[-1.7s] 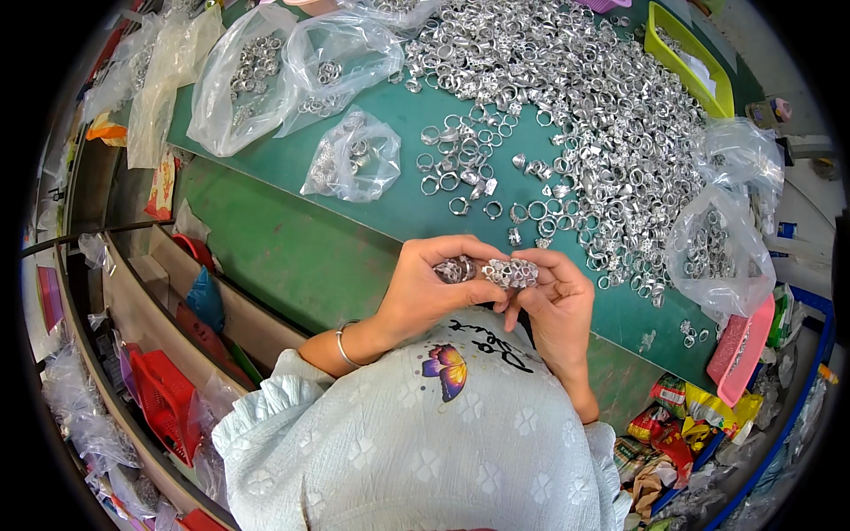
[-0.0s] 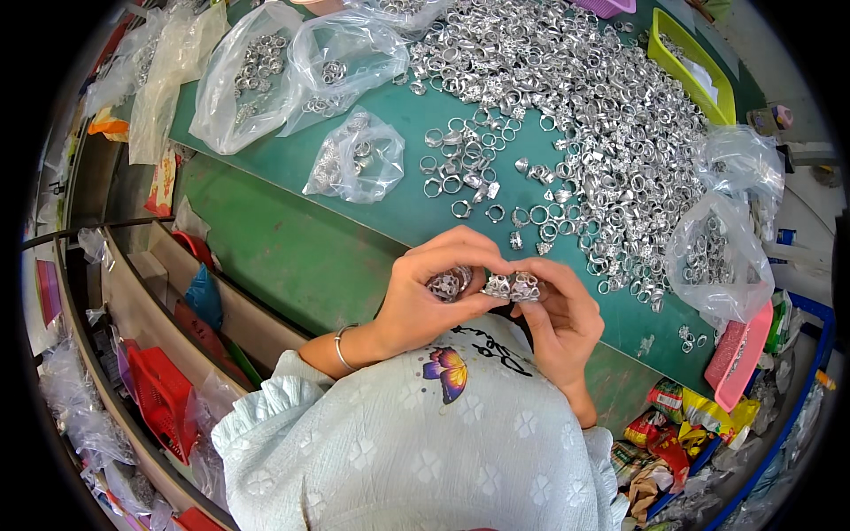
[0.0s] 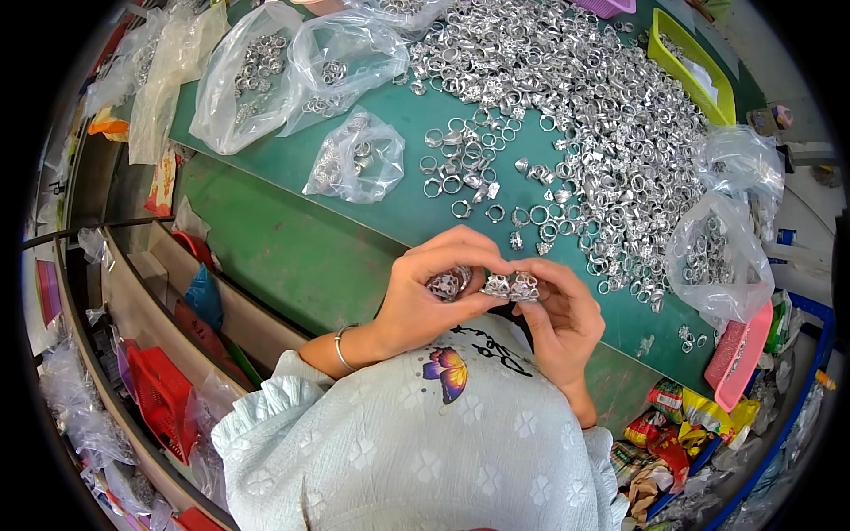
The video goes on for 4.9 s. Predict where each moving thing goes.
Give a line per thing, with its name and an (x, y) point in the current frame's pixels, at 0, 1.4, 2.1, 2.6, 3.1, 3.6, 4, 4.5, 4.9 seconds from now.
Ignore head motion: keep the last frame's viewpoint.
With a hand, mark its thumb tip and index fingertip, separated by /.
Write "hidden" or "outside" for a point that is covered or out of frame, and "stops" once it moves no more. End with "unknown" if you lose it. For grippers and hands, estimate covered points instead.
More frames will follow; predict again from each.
bunch of silver rings: (449, 283) (450, 283) (461, 273) (465, 276) (464, 277) (463, 275) (466, 276) (464, 273) (461, 269)
stack of openwork silver rings: (511, 285) (514, 288) (514, 277) (511, 278) (513, 280) (510, 277) (513, 273) (511, 263) hidden
left hand: (497, 300)/(509, 269) (503, 313)/(508, 271) (504, 297)/(500, 273) (503, 297)/(501, 277) (505, 298)/(503, 279) (501, 285)/(497, 277) (501, 277)/(499, 284) (510, 273)/(519, 265) (472, 235)/(484, 237)
right hand: (520, 299)/(524, 265) (515, 305)/(523, 273) (515, 294)/(523, 277) (508, 299)/(518, 277) (510, 299)/(518, 283) (515, 296)/(517, 286) (526, 289)/(518, 281) (513, 284)/(516, 271) (537, 236)/(538, 223)

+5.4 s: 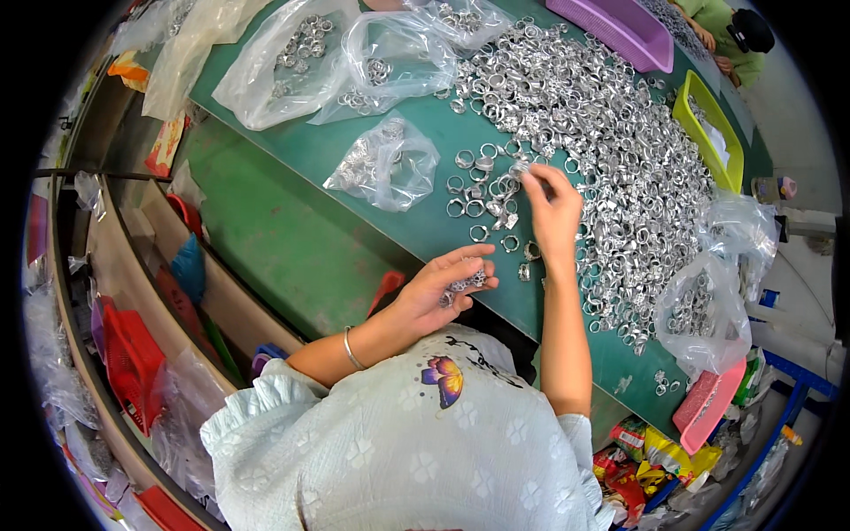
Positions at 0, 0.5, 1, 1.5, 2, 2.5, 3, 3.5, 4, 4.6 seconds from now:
bunch of silver rings: (465, 281) (490, 268) (496, 276) (502, 275) (518, 275) (471, 242) (294, 40) hidden hidden hidden
silver ring: (519, 170) (503, 262) hidden hidden hidden hidden hidden hidden hidden hidden
silver ring: hidden hidden hidden (586, 206) (571, 257) hidden hidden hidden hidden hidden
patterned silver ring: hidden hidden hidden hidden hidden hidden hidden (542, 253) (527, 246) (515, 262)
patterned silver ring: hidden hidden hidden hidden hidden hidden hidden (545, 252) (548, 251) (547, 270)
left hand: (475, 260)/(490, 253) (493, 239)/(510, 236) (505, 265)/(516, 253) (506, 261)/(520, 254) (527, 262)/(544, 245) (463, 204)/(480, 209) (277, 39)/(289, 27) (498, 249)/(515, 218) (509, 258)/(523, 246) (510, 274)/(519, 248)
right hand: (524, 178)/(528, 169) (517, 269)/(521, 253) (561, 242)/(568, 234) (592, 211)/(597, 203) (574, 266)/(566, 260) (574, 288)/(600, 271) (580, 285)/(602, 270) (544, 285)/(568, 262) (546, 263)/(554, 259) (559, 274)/(550, 271)

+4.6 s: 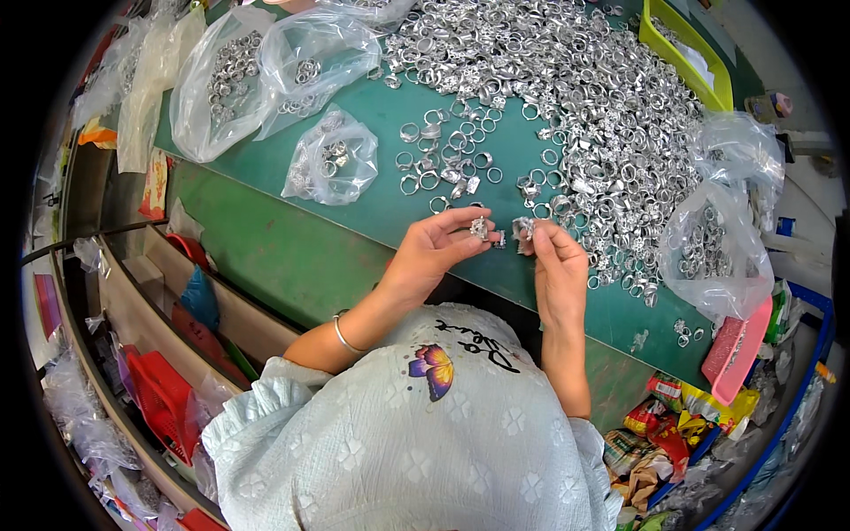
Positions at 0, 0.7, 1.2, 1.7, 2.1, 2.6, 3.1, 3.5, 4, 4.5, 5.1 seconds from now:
patterned silver ring: (479, 228) (484, 234) (490, 242) (494, 251) (458, 256) (467, 260) (497, 266) (480, 262) hidden hidden hidden
patterned silver ring: (523, 230) (501, 233) (530, 241) (516, 247) (477, 251) (484, 255) hidden hidden hidden hidden hidden
wide silver ring: hidden hidden hidden hidden (514, 246) (526, 248) (532, 268) hidden hidden hidden hidden
left hand: (480, 242)/(488, 212) (491, 242)/(500, 218) (514, 262)/(520, 225) (507, 264)/(522, 238) (481, 267)/(485, 241) (485, 270)/(490, 246) (510, 275)/(516, 258) (493, 269)/(500, 253) (476, 260)/(495, 236) (497, 248)/(505, 218) (495, 249)/(510, 230)
right hand: (536, 232)/(526, 230) (509, 246)/(513, 236) (537, 254)/(531, 244) (539, 262)/(544, 236) (531, 266)/(540, 244) (544, 250)/(549, 244) (544, 275)/(554, 267) (666, 275)/(671, 269) (588, 270)/(612, 254) (546, 249)/(552, 228) (542, 245)/(552, 237)

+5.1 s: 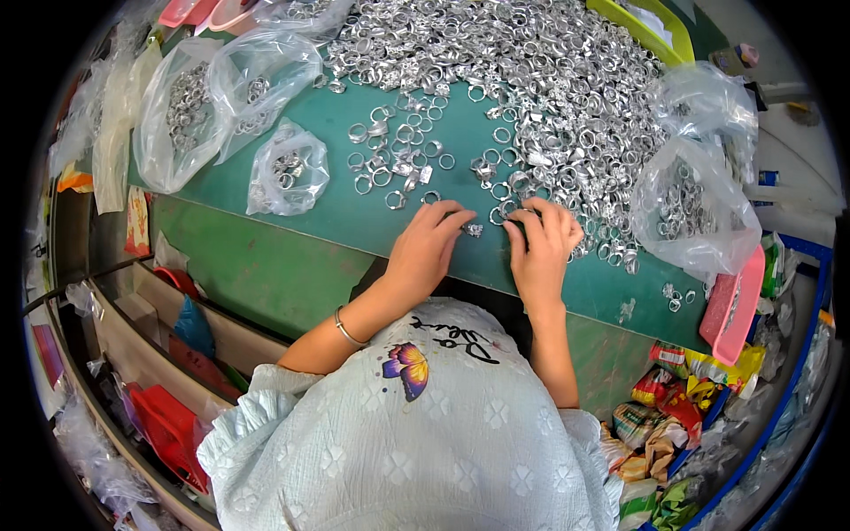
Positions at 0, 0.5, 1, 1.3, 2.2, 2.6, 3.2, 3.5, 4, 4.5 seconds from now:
ornate silver ring: (474, 230) (466, 205) (450, 206) (452, 202) (460, 212) (470, 217) outside hidden hidden hidden
ornate silver ring: (510, 212) (510, 215) (472, 196) (472, 196) hidden hidden hidden hidden hidden hidden
ornate silver ring: hidden hidden (517, 212) (492, 216) (475, 213) (480, 217) outside hidden hidden hidden
silver ring: hidden hidden hidden hidden hidden hidden hidden (366, 222) (384, 220) (418, 227)
left hand: (459, 236)/(471, 215) (461, 217)/(460, 206) (448, 228)/(449, 199) (451, 212)/(458, 186) (450, 223)/(455, 215) (454, 242)/(458, 223) (384, 222)/(379, 187) (377, 219)/(385, 196) (355, 212)/(395, 186) (414, 245)/(412, 205)
right hand: (508, 226)/(516, 216) (504, 230)/(514, 221) (513, 226)/(524, 215) (492, 226)/(498, 213) (474, 228)/(476, 219) (465, 230)/(469, 210) (347, 2)/(360, 5) (335, 22)/(336, 19) (407, 231)/(400, 208) (437, 224)/(420, 230)

